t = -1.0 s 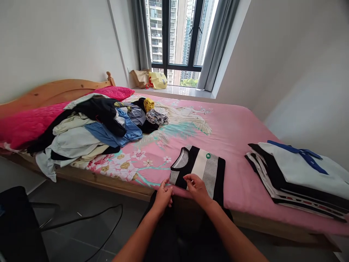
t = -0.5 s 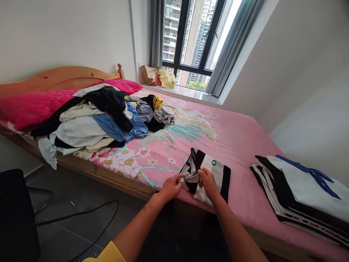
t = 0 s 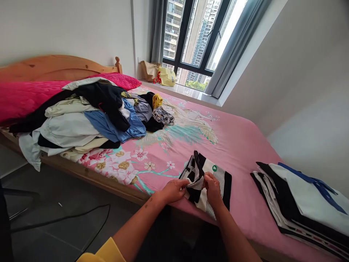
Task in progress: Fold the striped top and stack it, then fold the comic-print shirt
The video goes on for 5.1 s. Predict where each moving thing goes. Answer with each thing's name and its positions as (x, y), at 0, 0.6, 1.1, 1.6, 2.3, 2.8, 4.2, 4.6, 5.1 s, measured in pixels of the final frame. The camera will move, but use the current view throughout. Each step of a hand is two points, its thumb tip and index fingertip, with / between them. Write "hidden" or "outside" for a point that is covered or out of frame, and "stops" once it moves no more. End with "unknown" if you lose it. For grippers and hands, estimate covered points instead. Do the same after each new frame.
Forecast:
left hand: (184, 190)/(190, 188) (200, 193)/(200, 194) (189, 191)/(194, 190) (184, 192)/(186, 192) (189, 196)/(184, 204) (189, 198)/(185, 199) (205, 204)/(210, 193) (174, 184)/(172, 173) (200, 201)/(199, 185)
right hand: (206, 175)/(206, 180) (197, 166)/(199, 166) (205, 160)/(203, 164) (213, 164)/(211, 161) unknown

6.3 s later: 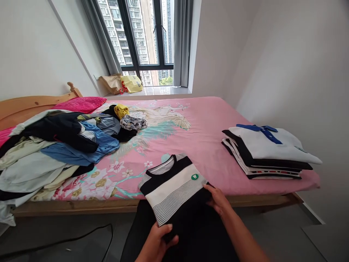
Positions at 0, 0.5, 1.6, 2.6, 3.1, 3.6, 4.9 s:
black and white striped top: (174, 191) (169, 162) (182, 167) stops
left hand: (172, 223)/(170, 217) (143, 171)/(143, 172) (172, 179)/(165, 168) (176, 169)/(172, 160) (173, 166)/(168, 158) (162, 149)/(162, 148) (177, 156)/(172, 146)
right hand: (202, 184)/(202, 185) (199, 157)/(199, 153) (183, 177)/(185, 167) (191, 154)/(196, 148) (209, 161)/(210, 157) stops

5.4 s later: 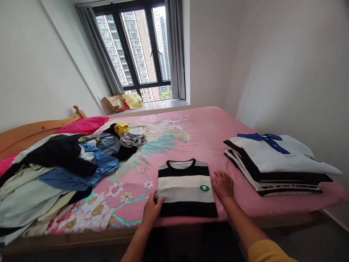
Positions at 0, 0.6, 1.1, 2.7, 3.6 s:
black and white striped top: (185, 188) (184, 187) (184, 189) (206, 191) (295, 136)
left hand: (163, 196)/(159, 189) (164, 198)/(166, 199) (166, 202)/(166, 198) (181, 191)/(183, 183) (271, 140)/(264, 143)
right hand: (215, 177)/(215, 172) (217, 213)/(218, 205) (215, 206)/(217, 209) (243, 169)/(237, 167) (326, 148)/(323, 148)

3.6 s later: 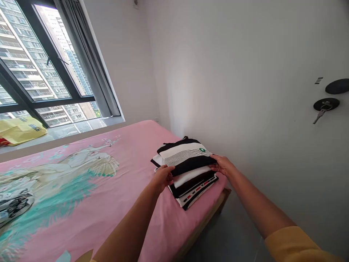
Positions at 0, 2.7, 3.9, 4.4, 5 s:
black and white striped top: (185, 156) hidden (180, 194) stops
comic-print shirt: (14, 206) hidden outside hidden hidden

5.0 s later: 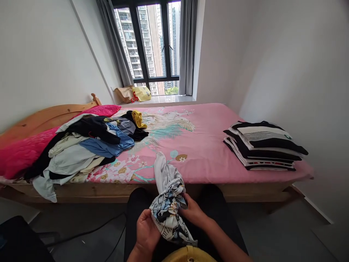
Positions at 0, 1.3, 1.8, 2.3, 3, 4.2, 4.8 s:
comic-print shirt: (169, 204) (181, 211) (181, 202) (186, 179) (208, 204) (202, 171) (172, 161)
left hand: (153, 209)/(157, 206) (157, 205)/(155, 197) (167, 174)/(169, 177) (142, 156)/(143, 158) (184, 201)/(183, 189) (146, 170)/(148, 177) (143, 160)/(143, 164)
right hand: (179, 205)/(180, 196) (199, 184)/(195, 184) (214, 174)/(213, 169) (220, 177)/(213, 176) (220, 181)/(208, 157) (262, 142)/(249, 144) (213, 137)/(214, 139)

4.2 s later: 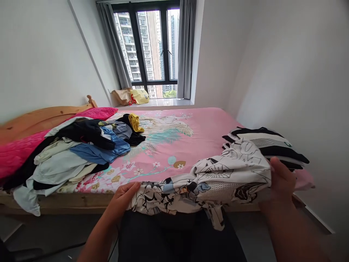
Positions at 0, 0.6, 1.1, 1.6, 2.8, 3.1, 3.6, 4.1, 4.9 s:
comic-print shirt: (204, 186) (170, 170) (169, 178) (172, 179) (188, 183) (181, 177) (193, 189) (196, 192) (167, 170)
left hand: (141, 183)/(144, 190) (139, 170)/(139, 173) (158, 185)/(155, 179) (144, 186)/(145, 185) (151, 170)/(152, 169) unknown
right hand: (270, 155)/(255, 156) (214, 145)/(214, 146) (187, 196)/(185, 191) (216, 178)/(215, 180) (218, 181)/(221, 177) (238, 163)/(237, 160) (233, 168)/(232, 165) (225, 169)/(227, 171) (227, 143)/(226, 139)

